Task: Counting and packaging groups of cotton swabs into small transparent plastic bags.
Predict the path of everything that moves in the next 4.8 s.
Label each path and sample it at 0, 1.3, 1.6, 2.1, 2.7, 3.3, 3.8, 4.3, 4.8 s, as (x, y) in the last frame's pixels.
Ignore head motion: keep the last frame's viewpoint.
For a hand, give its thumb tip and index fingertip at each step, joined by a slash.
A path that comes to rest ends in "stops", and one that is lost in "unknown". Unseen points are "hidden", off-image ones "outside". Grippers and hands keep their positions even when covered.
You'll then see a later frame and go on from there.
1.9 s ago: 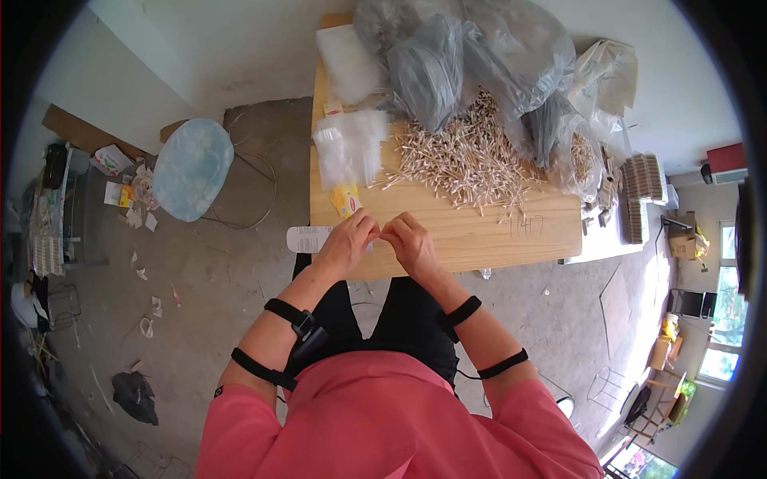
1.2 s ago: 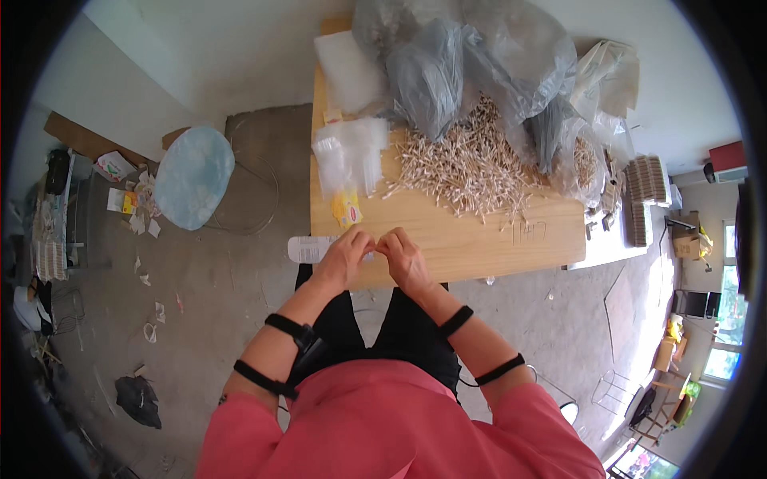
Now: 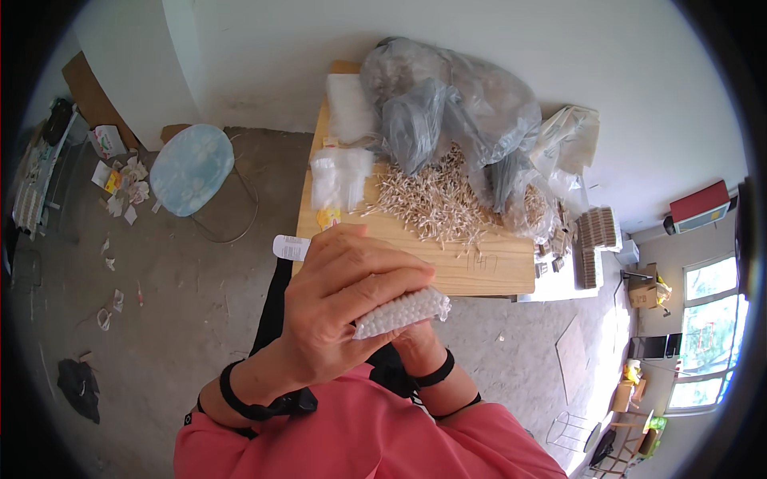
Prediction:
small clear bag filled with cotton swabs: (401, 313) (341, 262) (354, 258) (357, 256) (362, 257) (356, 257) (355, 259) (353, 257) (347, 259)
left hand: (419, 316)/(423, 276) (345, 277)/(338, 267) (355, 263)/(346, 264) (354, 264)/(352, 263) (358, 264)/(355, 260) (355, 262)/(350, 261) (355, 266)/(352, 262) (351, 264)/(346, 260) (347, 268)/(344, 266)
right hand: (379, 281)/(369, 266) (354, 266)/(354, 269) (362, 260)/(363, 261) (367, 259)/(366, 253) (370, 262)/(368, 256) (359, 261)/(357, 258) (360, 262)/(359, 261) (360, 261)/(363, 258) (354, 264)/(357, 263)

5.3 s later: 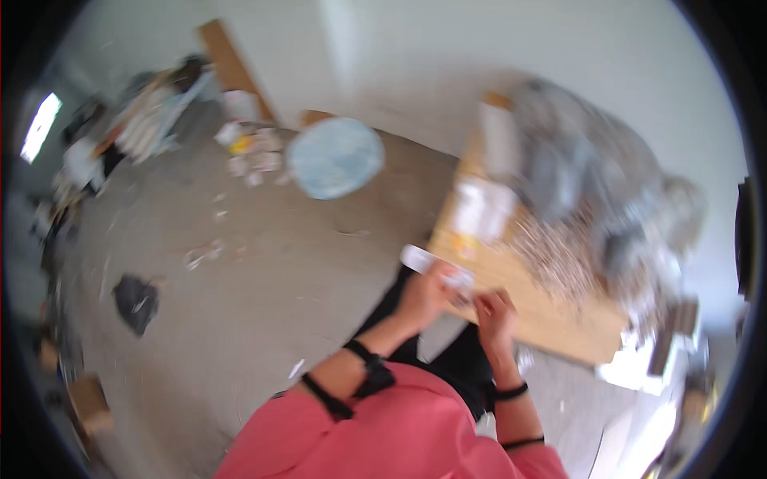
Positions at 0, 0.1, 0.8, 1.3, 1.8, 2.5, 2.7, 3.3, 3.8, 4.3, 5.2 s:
small clear bag filled with cotton swabs: (461, 296) (461, 286) (461, 293) (460, 286) (463, 299) (469, 292) (465, 280) (462, 279) (513, 292) (526, 306) hidden
left hand: (453, 286)/(451, 277) (449, 281)/(443, 279) (459, 296)/(458, 295) (461, 299)/(458, 299) (467, 298)/(466, 291) (462, 297)/(464, 294) (459, 291)/(459, 287) (453, 291)/(453, 287) (509, 306)/(507, 254) (533, 316)/(543, 298) (457, 299)/(458, 292)
right hand: (477, 301)/(479, 300) (474, 296)/(477, 294) (469, 303)/(473, 302) (472, 301)/(477, 298) (474, 306)/(481, 307) (470, 305)/(474, 302) (464, 295)/(468, 291) (460, 294)/(462, 292) (524, 292)/(515, 286) (523, 304)/(516, 297) (627, 322)/(626, 318)

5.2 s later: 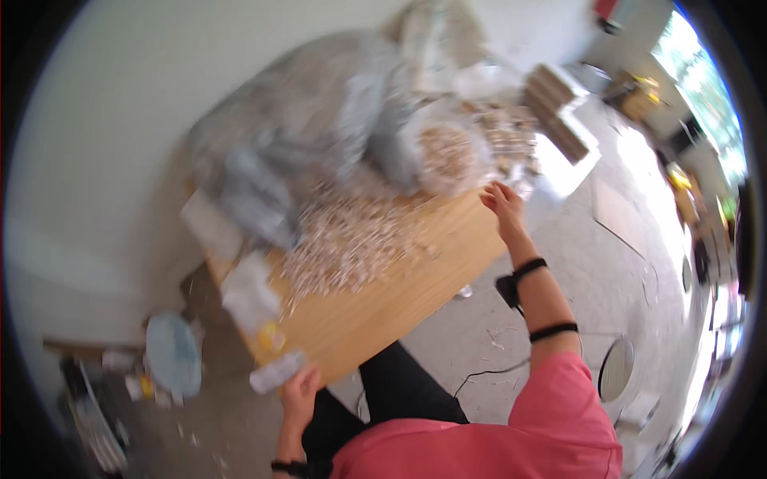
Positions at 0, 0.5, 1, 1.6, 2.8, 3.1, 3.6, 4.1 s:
empty small clear plastic bag: hidden (257, 301) (264, 312) (242, 314) (300, 392) (305, 393) (293, 382) (252, 383)
left hand: (316, 375)/(314, 366) (271, 309)/(261, 306) (272, 319)/(261, 323) (242, 313)/(239, 316) (297, 399)/(302, 400) (305, 401)/(307, 404) (292, 390)/(277, 385) (260, 381)/(252, 383)
right hand: (494, 184)/(490, 181) (420, 345)/(413, 345) (401, 348)/(395, 346) (385, 363)/(379, 361) (306, 393)/(309, 389) (310, 388)/(304, 381) (302, 372)/(299, 371) (308, 402)/(288, 379)

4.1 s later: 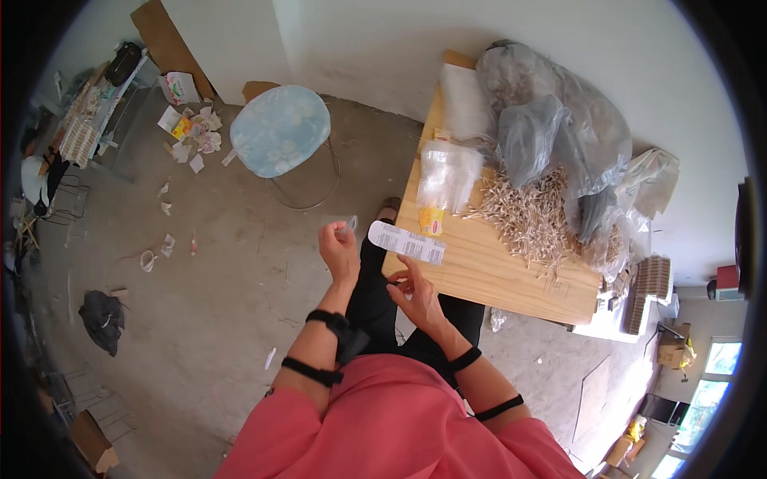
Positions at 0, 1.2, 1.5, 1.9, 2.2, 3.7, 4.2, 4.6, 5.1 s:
empty small clear plastic bag: (342, 224) (359, 229) (375, 232) (384, 233) (403, 241) (412, 236) stops
stack of small clear plastic bags: (447, 175) (447, 175) (447, 175) (447, 175) (447, 175) (443, 159) stops
left hand: (349, 229)/(342, 224) (370, 257)/(351, 240) (377, 243)/(378, 253) (370, 248)/(355, 238) (385, 257)/(400, 230) (416, 176)/(426, 169) (412, 185)/(414, 173) (427, 246)/(433, 235) (433, 285)/(436, 279)
right hand: (390, 288)/(400, 255) (373, 225)/(373, 218) (384, 229)/(382, 223) (395, 221)/(391, 217) (439, 283)/(439, 278) (441, 194)/(440, 179) (449, 199)/(452, 189) (503, 256)/(518, 248) (518, 231)/(523, 222)

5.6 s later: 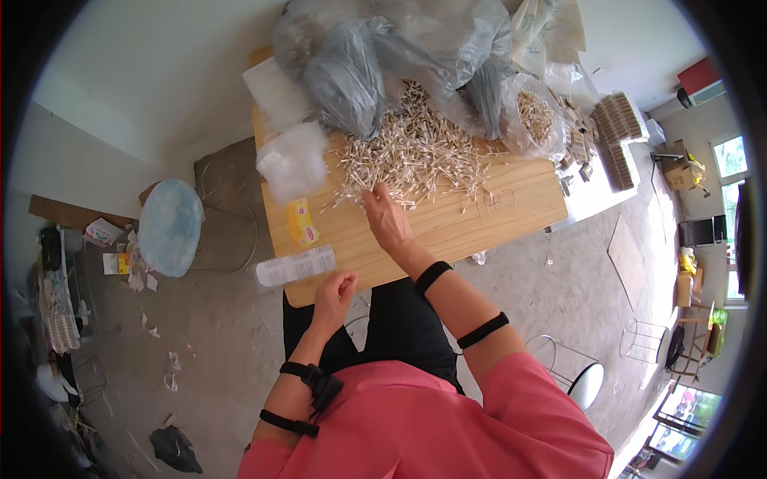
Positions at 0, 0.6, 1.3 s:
pile of loose cotton swabs: (410, 156) (405, 154) (393, 162)
left hand: (355, 282)/(355, 277) (349, 252)/(351, 225) (342, 245)/(342, 222)
right hand: (370, 207)/(369, 201) (471, 194)/(492, 178) (379, 243)/(380, 229)

